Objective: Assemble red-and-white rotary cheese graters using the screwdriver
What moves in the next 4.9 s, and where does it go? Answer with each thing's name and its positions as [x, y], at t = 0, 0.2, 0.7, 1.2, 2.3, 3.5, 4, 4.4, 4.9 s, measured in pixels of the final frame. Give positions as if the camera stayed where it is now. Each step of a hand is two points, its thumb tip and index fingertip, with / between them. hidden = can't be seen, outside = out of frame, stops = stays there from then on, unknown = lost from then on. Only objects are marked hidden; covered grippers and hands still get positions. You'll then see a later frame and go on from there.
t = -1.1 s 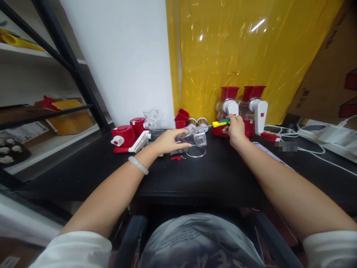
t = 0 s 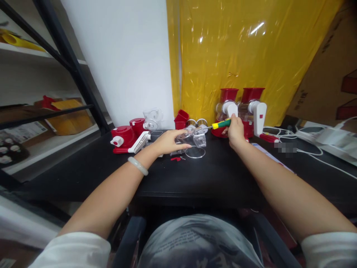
green and yellow screwdriver: [218, 125] [218, 125] [218, 125] [218, 124] hidden [191, 143] [191, 142] [206, 131] [210, 127]
left hand: [191, 147]/[191, 134] [190, 147]/[191, 134] [190, 147]/[191, 134] [190, 148]/[191, 134] [187, 142]/[185, 131] [186, 142]/[182, 132] [186, 140]/[183, 130] [188, 141]/[184, 136] [187, 139]/[186, 138]

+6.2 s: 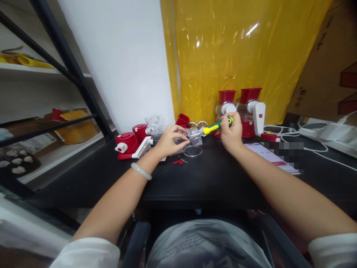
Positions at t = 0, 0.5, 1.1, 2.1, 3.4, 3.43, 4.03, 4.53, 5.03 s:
green and yellow screwdriver: [210, 130] [210, 129] [212, 128] hidden [224, 122] [224, 122] [222, 123] [218, 125] [218, 125]
left hand: [189, 141]/[188, 140] [189, 140]/[189, 140] [188, 139]/[188, 138] [189, 143]/[186, 124] [190, 141]/[180, 120] [191, 141]/[180, 120] [191, 142]/[181, 120] stops

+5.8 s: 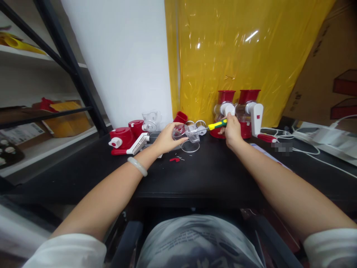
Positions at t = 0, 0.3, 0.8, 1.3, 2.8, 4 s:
left hand: [187, 139]/[183, 126] [187, 139]/[183, 126] [187, 139]/[183, 125] [187, 139]/[183, 125] [187, 138]/[184, 125] [186, 139]/[180, 134]

